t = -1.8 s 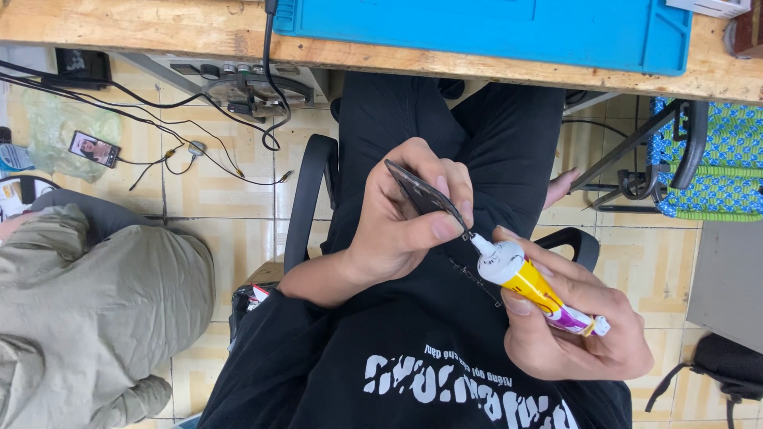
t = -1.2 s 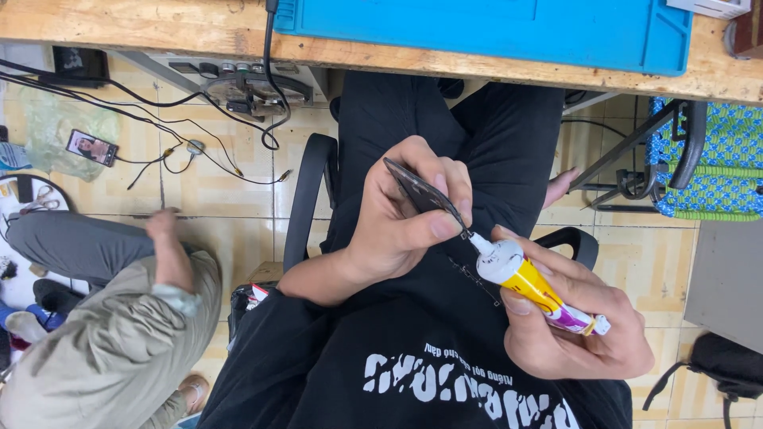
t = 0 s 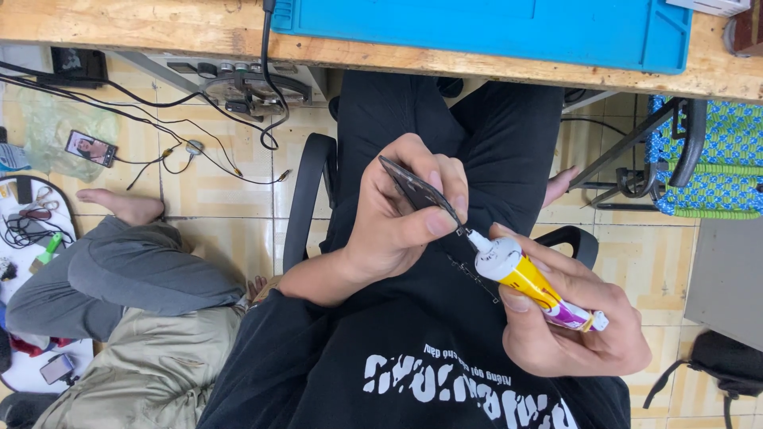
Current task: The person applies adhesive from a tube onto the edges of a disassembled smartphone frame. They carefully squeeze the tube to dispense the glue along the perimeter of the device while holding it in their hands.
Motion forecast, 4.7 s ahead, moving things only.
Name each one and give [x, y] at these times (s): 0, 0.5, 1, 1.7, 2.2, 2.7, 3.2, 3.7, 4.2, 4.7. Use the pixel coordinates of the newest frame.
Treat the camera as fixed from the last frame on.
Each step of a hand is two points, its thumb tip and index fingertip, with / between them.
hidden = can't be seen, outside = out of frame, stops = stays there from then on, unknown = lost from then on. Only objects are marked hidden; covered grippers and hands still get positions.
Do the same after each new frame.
left hand: [452, 219]/[432, 189] [456, 218]/[432, 187] [453, 218]/[432, 185] [449, 215]/[429, 183] [450, 213]/[426, 182] [447, 212]/[423, 182] [446, 210]/[425, 178] [439, 207]/[416, 177] stops

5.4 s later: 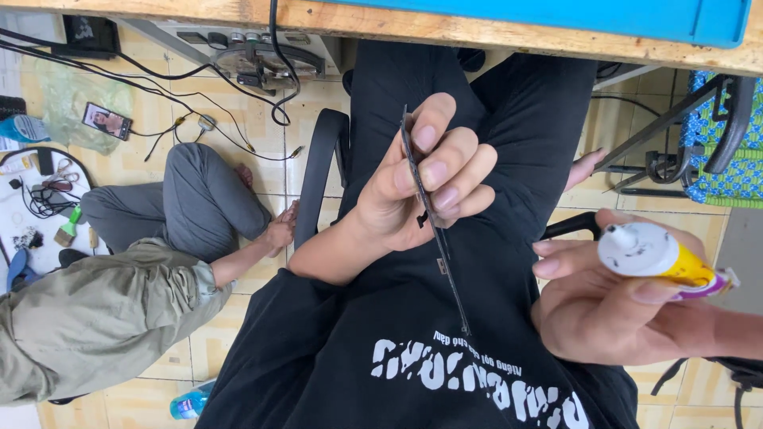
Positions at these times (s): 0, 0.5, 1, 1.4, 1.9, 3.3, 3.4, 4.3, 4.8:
black smartphone screen panel: [434, 224] [452, 174] [459, 189] [444, 182] [458, 185] [472, 230] [470, 230] [472, 216] [452, 197]
yellow, white and purple glue tube: [674, 262] [653, 173] [575, 209] [563, 212] [574, 215] [580, 197] [575, 202] [608, 278] [574, 289]
left hand: [411, 180]/[422, 151] [434, 115]/[430, 97] [449, 172]/[432, 139] [453, 194]/[438, 161] [478, 208]/[460, 159] [492, 181]/[518, 160] [488, 178]/[510, 160] [480, 219]/[469, 161] [482, 232]/[468, 192]
right hand: [665, 291]/outside [625, 205]/[608, 209] [487, 228]/[514, 198] [489, 213]/[495, 217] [497, 218]/[508, 216] [498, 172]/[528, 174] [492, 180]/[530, 182] [588, 288]/[634, 271] [553, 297]/[594, 276]

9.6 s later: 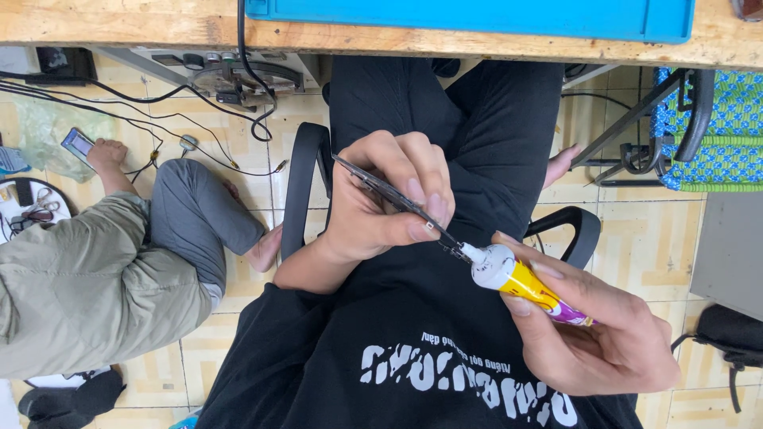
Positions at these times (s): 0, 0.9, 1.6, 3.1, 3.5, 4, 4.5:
black smartphone screen panel: [403, 204] [395, 202] [395, 198] outside outside outside outside
yellow, white and purple glue tube: [527, 285] [525, 286] [521, 280] outside outside outside outside
left hand: [433, 232]/[413, 196] [423, 229]/[403, 193] [424, 226]/[404, 190] outside outside outside outside
right hand: [510, 298]/[545, 272] [509, 300]/[543, 271] [507, 296]/[541, 264] outside outside outside outside

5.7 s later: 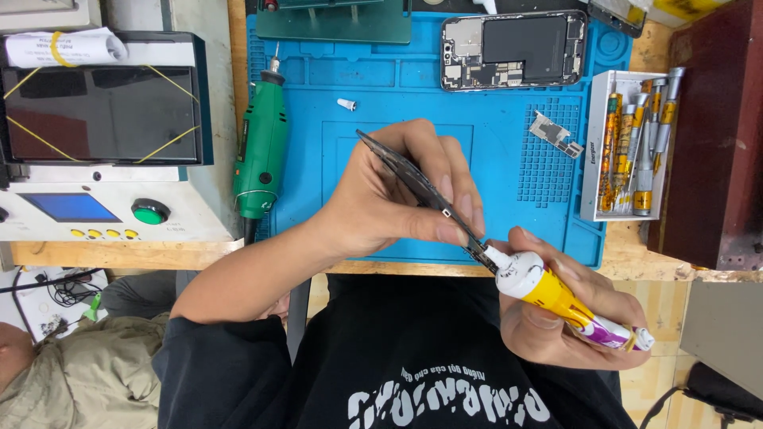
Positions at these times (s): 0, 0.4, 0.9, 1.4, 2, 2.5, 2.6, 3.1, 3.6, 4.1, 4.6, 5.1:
right hand: [536, 309]/[563, 277] [538, 308]/[564, 275] [539, 313]/[568, 278] [537, 311]/[561, 267] [539, 310]/[569, 273] [543, 309]/[569, 273] [541, 309]/[573, 278] [547, 306]/[571, 275] [544, 312]/[602, 309] [548, 298]/[619, 322] [539, 291]/[534, 262] [535, 299]/[530, 261]

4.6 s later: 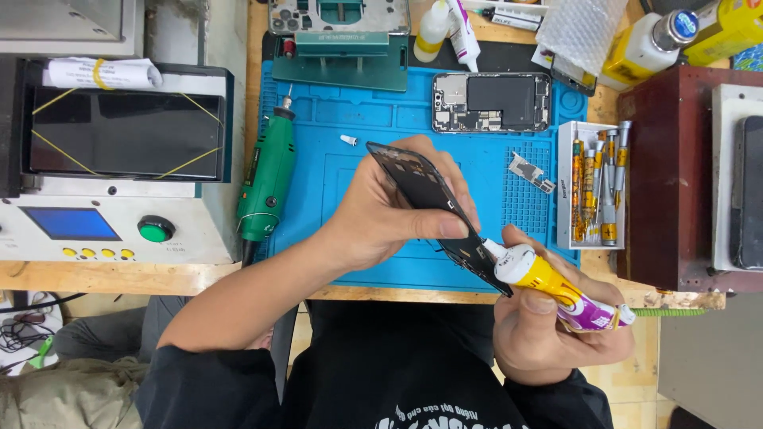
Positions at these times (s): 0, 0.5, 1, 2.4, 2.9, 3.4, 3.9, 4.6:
black smartphone screen panel: [438, 213] [436, 215] [430, 224] [438, 241] [426, 221] [427, 220] [429, 184] [449, 186]
yellow, white and purple glue tube: [556, 285] [554, 288] [559, 239] hidden hidden hidden hidden [601, 217]
left hand: [463, 230]/[448, 193] [462, 228]/[448, 194] [448, 218]/[450, 193] [455, 222]/[469, 156] [442, 190]/[449, 154] [446, 194]/[450, 160] [445, 183]/[433, 117] [464, 212]/[452, 134]
right hand: [533, 284]/[524, 269] [530, 288]/[521, 267] [541, 231]/[543, 193] [513, 223]/[479, 234] [472, 262]/[464, 265] [503, 229]/[463, 239] [473, 237]/[484, 193] [585, 216]/[597, 203]

